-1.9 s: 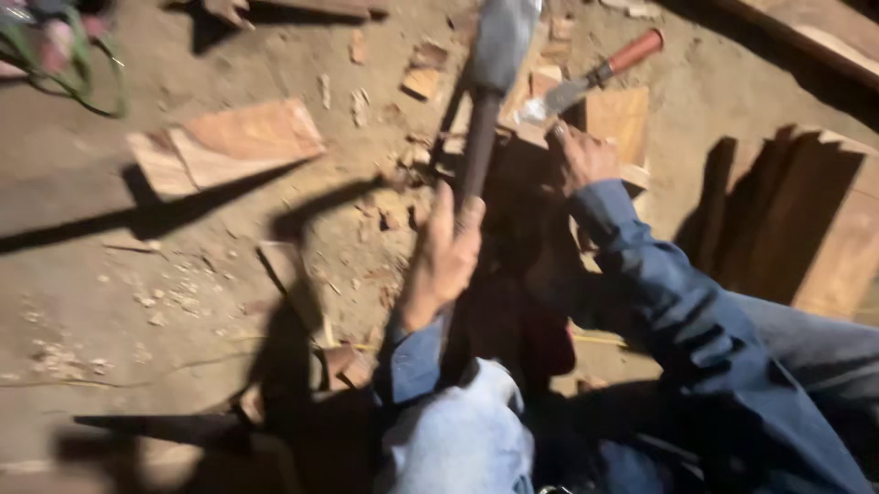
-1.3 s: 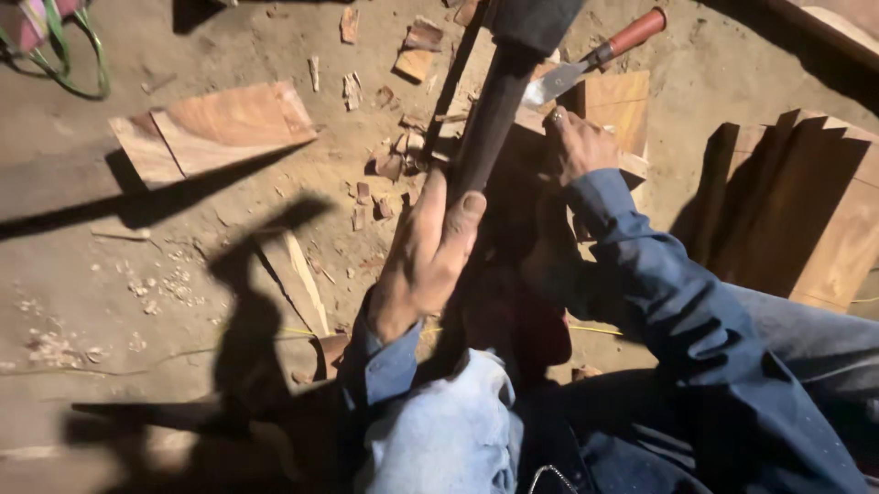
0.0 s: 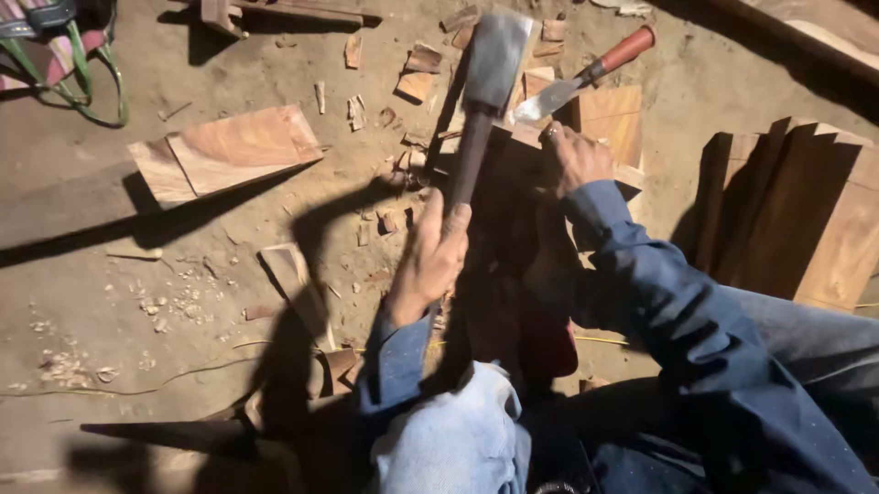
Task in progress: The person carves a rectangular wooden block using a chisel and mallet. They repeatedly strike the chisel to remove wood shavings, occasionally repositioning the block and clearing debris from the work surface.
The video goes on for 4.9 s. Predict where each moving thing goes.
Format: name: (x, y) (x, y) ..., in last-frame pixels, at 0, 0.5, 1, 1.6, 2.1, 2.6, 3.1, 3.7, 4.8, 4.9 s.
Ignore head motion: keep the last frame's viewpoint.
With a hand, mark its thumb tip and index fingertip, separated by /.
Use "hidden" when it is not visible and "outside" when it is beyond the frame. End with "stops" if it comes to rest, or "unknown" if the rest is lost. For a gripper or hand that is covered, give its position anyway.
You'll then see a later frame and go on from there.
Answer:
steel adze with dark wooden handle: (478, 126) (478, 134) (471, 146) (467, 112) (477, 111) (472, 120) (468, 158) (413, 185) (479, 139) (477, 125)
notched rectangular wooden block: (554, 165) (556, 162) (554, 161) (553, 158) (554, 159) (557, 155) (561, 150) (537, 136) (561, 145) (564, 151)
left hand: (469, 201)/(465, 194) (477, 200)/(469, 191) (466, 210)/(468, 211) (452, 211)/(453, 220) (462, 203)/(442, 181) (456, 207)/(451, 202) (454, 222)/(444, 211) (418, 237)/(430, 256) (468, 189)/(464, 198) (461, 192)/(463, 198)
right hand: (559, 164)/(557, 116) (554, 165)/(562, 105) (538, 181)/(557, 115) (536, 182)/(555, 113) (536, 181)/(556, 114) (537, 181)/(556, 112) (549, 165)/(563, 104) (547, 147)/(563, 116) (540, 169)/(557, 103) (539, 171)/(556, 107)

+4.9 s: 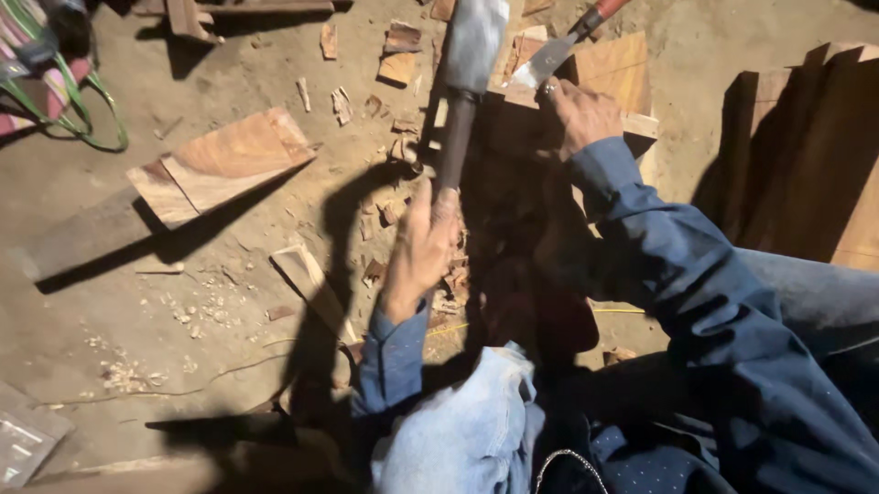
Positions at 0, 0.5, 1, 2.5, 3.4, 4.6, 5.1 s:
steel adze with dark wooden handle: (460, 113) (461, 110) (461, 113) (413, 182) (425, 182) stops
notched rectangular wooden block: (563, 126) (558, 130) (555, 132) (529, 111) (549, 39) (598, 119) (582, 130)
left hand: (451, 188)/(455, 192) (449, 188)/(449, 190) (446, 195)/(434, 179) (429, 238)/(435, 243) (437, 226)/(429, 226) (447, 214)/(434, 212) (439, 226)/(426, 227)
right hand: (538, 151)/(550, 79) (529, 154)/(545, 81) (527, 159)/(540, 85) (505, 122)/(521, 59) (594, 31)/outside (657, 148)/(663, 124) (654, 145)/(658, 126)

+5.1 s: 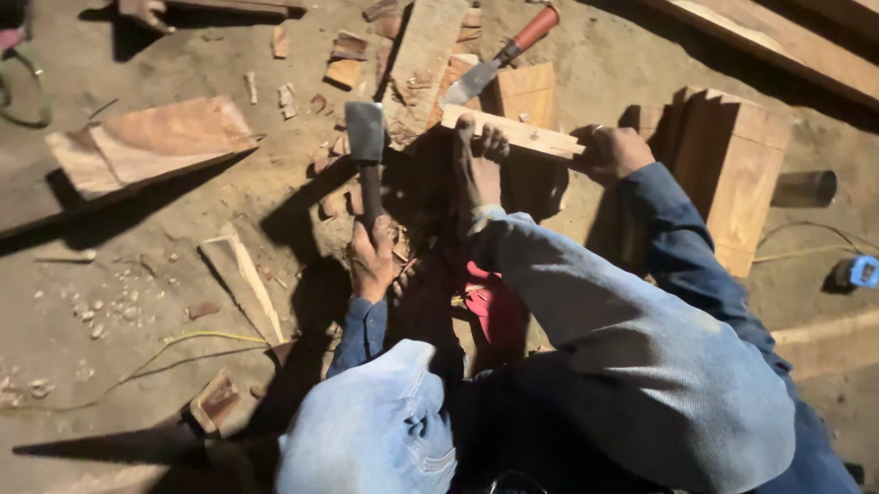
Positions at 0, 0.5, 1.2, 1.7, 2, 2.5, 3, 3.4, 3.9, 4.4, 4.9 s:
steel adze with dark wooden handle: (368, 173) (357, 164) (337, 205) (337, 205) (337, 205) (337, 205) (337, 205) (352, 203) (356, 209) (351, 206) (144, 142)
red-handled chisel: (504, 56) (504, 56) (504, 56) (504, 56) (504, 56) (504, 56) (504, 56) (504, 56) outside outside outside
notched rectangular wooden block: (514, 143) (507, 126) (522, 124) (528, 125) (492, 139) (489, 136) stops
flat pale wooden plank: (424, 62) (424, 62) (424, 62) (414, 78) (417, 83) (414, 79) stops
left hand: (383, 221)/(372, 224) (384, 216)/(372, 218) (402, 180)/(381, 157) (429, 166)/(406, 133) (418, 168)/(396, 113) (427, 171)/(397, 114) (429, 150)/(433, 110) (380, 223)/(355, 204) (376, 243)/(343, 227) (358, 222)/(359, 228) (301, 145)/(280, 142)
right hand: (573, 159)/(576, 144) (559, 142)/(551, 143) (562, 152)/(581, 140) (565, 154)/(584, 146) (550, 151)/(556, 146) (552, 146)/(557, 145) (551, 146)/(554, 140) (523, 27)/outside outside outside outside

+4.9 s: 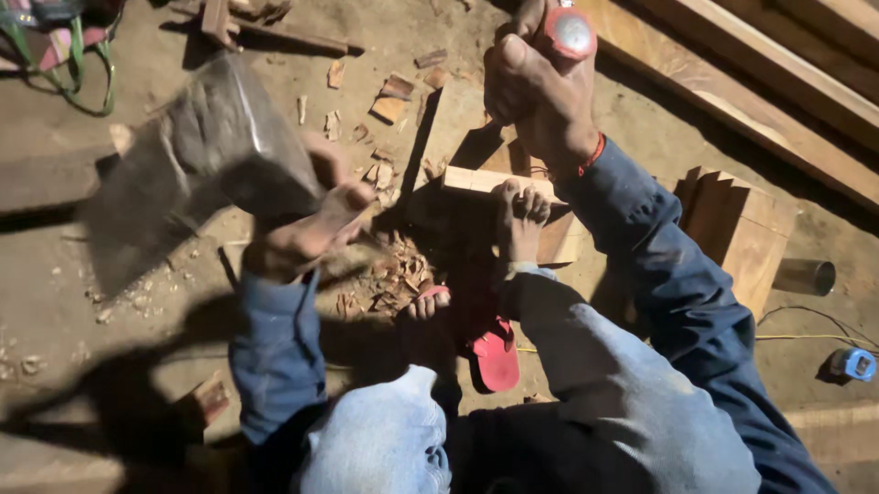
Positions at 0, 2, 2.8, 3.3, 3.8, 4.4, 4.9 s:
steel adze with dark wooden handle: (227, 165) (218, 68) (133, 125) (399, 132) (315, 160) (115, 144) (202, 105)
red-handled chisel: (552, 58) (456, 132) (393, 144) (443, 150) (435, 147) (436, 161) (442, 164)
left hand: (350, 180)/(330, 175) (339, 171)/(278, 134) (235, 156)/(202, 109) (378, 199)/(368, 179) (320, 175)/(312, 139) (338, 181)/(332, 167) (381, 188)/(371, 164)
right hand: (515, 51)/(528, 52) (417, 145)/(439, 133) (378, 162)/(399, 153) (405, 163)/(426, 145) (404, 171)/(424, 159) (410, 181)/(426, 152) (420, 184)/(433, 149)

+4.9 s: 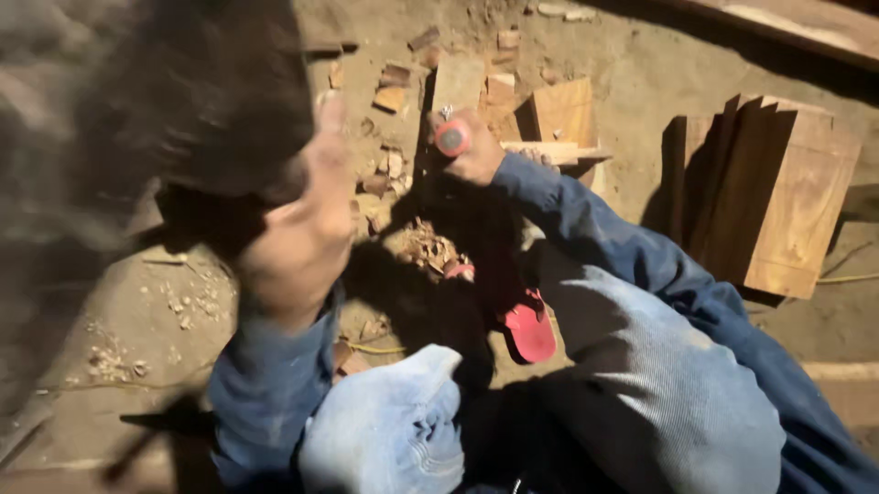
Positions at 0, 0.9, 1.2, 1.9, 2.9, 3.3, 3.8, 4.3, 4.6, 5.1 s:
steel adze with dark wooden handle: (158, 123) (286, 195) (288, 193) (304, 184) (307, 124) (360, 150) (141, 117) (48, 206) (376, 163) (286, 168)
red-handled chisel: (452, 139) (479, 56) (484, 56) (466, 66) (463, 115) (458, 120) (452, 124) (454, 126) (459, 137) (462, 137)
left hand: (366, 173)/(355, 151) (381, 172)/(386, 158) (389, 170)/(389, 157) (397, 173)/(393, 156) (402, 221)/(391, 186) (377, 181)/(362, 155) (125, 200)/(53, 161) (283, 221)/(259, 175) (390, 192)/(383, 182) (403, 163)/(389, 153)
right hand: (433, 163)/(441, 124) (432, 60)/(456, 60) (438, 54)/(461, 65) (415, 72)/(451, 84) (426, 132)/(438, 115) (416, 137)/(421, 113) (422, 148)/(443, 126) (425, 148)/(437, 120) (424, 156)/(424, 132) (436, 158)/(441, 142)

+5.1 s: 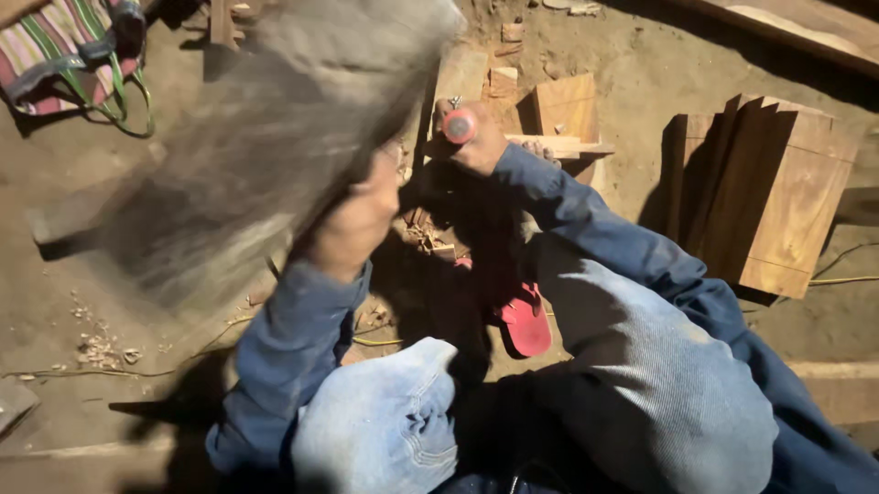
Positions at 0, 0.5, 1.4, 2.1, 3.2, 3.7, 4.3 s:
steel adze with dark wooden handle: (282, 151) (285, 171) (267, 192) (265, 188) (248, 182) (349, 105) (274, 85)
red-handled chisel: (460, 128) (465, 144) (477, 54) (505, 59) (478, 94) (480, 100) (473, 109)
left hand: (401, 150)/(388, 139) (391, 168)/(387, 158) (374, 177)/(376, 158) (373, 182)/(373, 158) (346, 181)/(364, 164) (411, 142)/(397, 122) (386, 171)/(390, 130)
right hand: (434, 148)/(439, 132) (436, 161)/(444, 130) (425, 57)/(449, 68) (475, 31)/(487, 55) (429, 112)/(459, 100) (435, 110)/(435, 71) (439, 124)/(448, 111)

